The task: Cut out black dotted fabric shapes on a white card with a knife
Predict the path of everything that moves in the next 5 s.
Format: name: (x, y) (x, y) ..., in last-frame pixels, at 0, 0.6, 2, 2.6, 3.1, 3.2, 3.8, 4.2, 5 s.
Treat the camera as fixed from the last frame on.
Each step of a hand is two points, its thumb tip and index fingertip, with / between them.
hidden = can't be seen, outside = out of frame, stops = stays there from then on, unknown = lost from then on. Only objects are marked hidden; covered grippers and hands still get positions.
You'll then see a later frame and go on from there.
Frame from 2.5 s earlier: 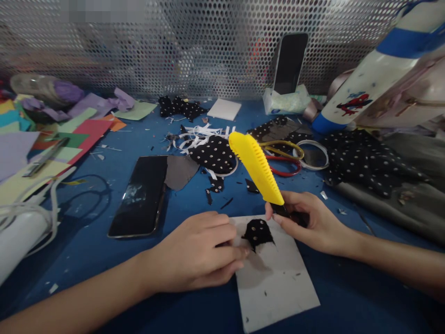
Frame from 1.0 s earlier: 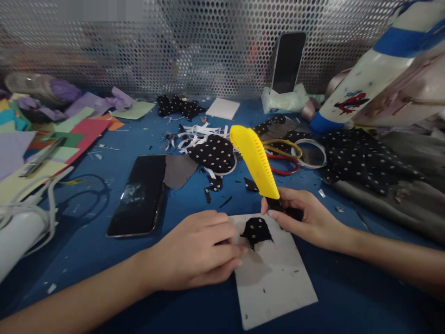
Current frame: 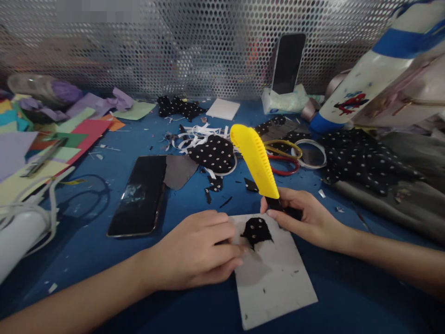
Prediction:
yellow utility knife: (258, 166) (258, 166) (258, 166) (279, 163) (317, 166) (312, 166) (302, 186) (339, 255) (321, 158)
white card: (272, 269) (272, 269) (272, 269) (272, 269) (282, 265) (282, 265) (281, 265) (281, 265) (273, 250)
small black dotted fabric piece: (256, 230) (256, 230) (256, 230) (256, 230) (261, 228) (261, 228) (259, 226) (259, 226) (256, 217)
left hand: (240, 259)/(248, 255) (239, 258)/(246, 255) (240, 257)/(249, 253) (240, 260)/(247, 255) (245, 265)/(254, 251) (245, 262)/(254, 250) (244, 259)/(256, 249) (246, 255)/(243, 255) (247, 262)/(252, 241)
right hand: (267, 212)/(262, 213) (268, 211)/(262, 213) (267, 212)/(262, 213) (275, 228)/(273, 225) (271, 236)/(271, 229) (268, 236)/(270, 229) (262, 242)/(264, 233) (262, 238)/(267, 242) (266, 215)/(271, 214)

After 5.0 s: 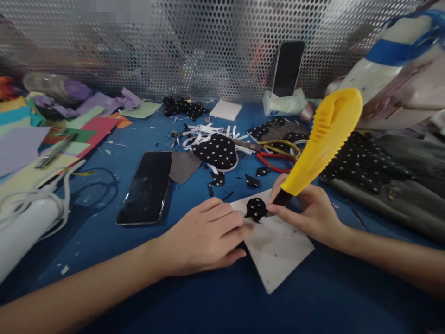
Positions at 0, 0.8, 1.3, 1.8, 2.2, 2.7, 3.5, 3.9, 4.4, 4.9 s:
yellow utility knife: (316, 153) (345, 174) (320, 194) (319, 201) (272, 187) (292, 182) (299, 164) (289, 171) (290, 170) (313, 187)
white card: (271, 238) (275, 255) (275, 253) (273, 253) (273, 253) (275, 253) stops
small black dotted fabric piece: (256, 209) (250, 226) (255, 227) stops
left hand: (247, 249)/(252, 231) (259, 278)/(252, 256) (263, 276)/(262, 256) (261, 280)/(259, 257) (259, 276)/(260, 257) (257, 271)/(261, 256) (257, 265)/(260, 251) stops
right hand: (265, 207)/(270, 205) (281, 200)/(285, 203) (269, 228)/(276, 228) (262, 230)/(273, 230) (247, 225)/(262, 225) (253, 220)/(268, 224) (259, 205)/(275, 208) (255, 211)/(269, 214) (254, 208)/(269, 214) (253, 230)/(266, 227)

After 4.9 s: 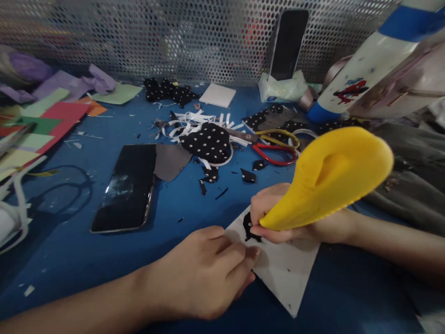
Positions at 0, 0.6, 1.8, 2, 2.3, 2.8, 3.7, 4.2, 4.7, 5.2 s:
yellow utility knife: (320, 186) (312, 168) (345, 167) (316, 179) (314, 178) (314, 187) (311, 171) (313, 187) (313, 175) (309, 172)
right hand: (251, 233)/(265, 231) (261, 224)/(275, 227) (266, 221)/(288, 231) (262, 230)/(287, 237) (259, 226)/(275, 233) (253, 232)/(268, 235) (257, 216)/(277, 225) (255, 230)/(264, 235) (258, 220)/(272, 229) (257, 217)/(271, 225)

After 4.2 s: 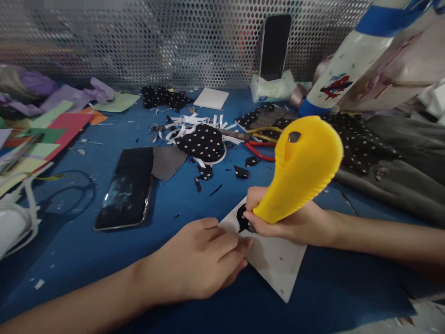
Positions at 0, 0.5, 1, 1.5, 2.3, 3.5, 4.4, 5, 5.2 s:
yellow utility knife: (296, 176) (294, 164) (291, 162) (288, 163) (285, 163) hidden (286, 173) (285, 170) (304, 154)
right hand: (245, 220)/(253, 224) (247, 210)/(260, 218) (246, 208)/(260, 214) unknown

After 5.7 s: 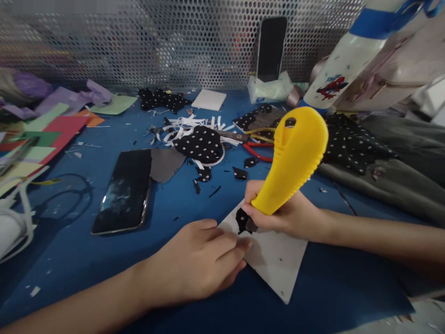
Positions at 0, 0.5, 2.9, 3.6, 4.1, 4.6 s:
yellow utility knife: (289, 167) (277, 148) (276, 219) (275, 134) (320, 171) (336, 187)
white card: (268, 245) (301, 259) (282, 303) hidden (289, 275) (267, 235)
left hand: (242, 257)/(250, 244) (242, 257)/(250, 245) (241, 264)/(243, 240) (238, 259)/(248, 244) (236, 258)/(246, 246) (233, 257)/(246, 246)
right hand: (242, 212)/(256, 218) (248, 188)/(267, 197) (144, 308)/(136, 266) (280, 148)/(282, 152) (306, 182)/(287, 181) (285, 217)/(279, 200)

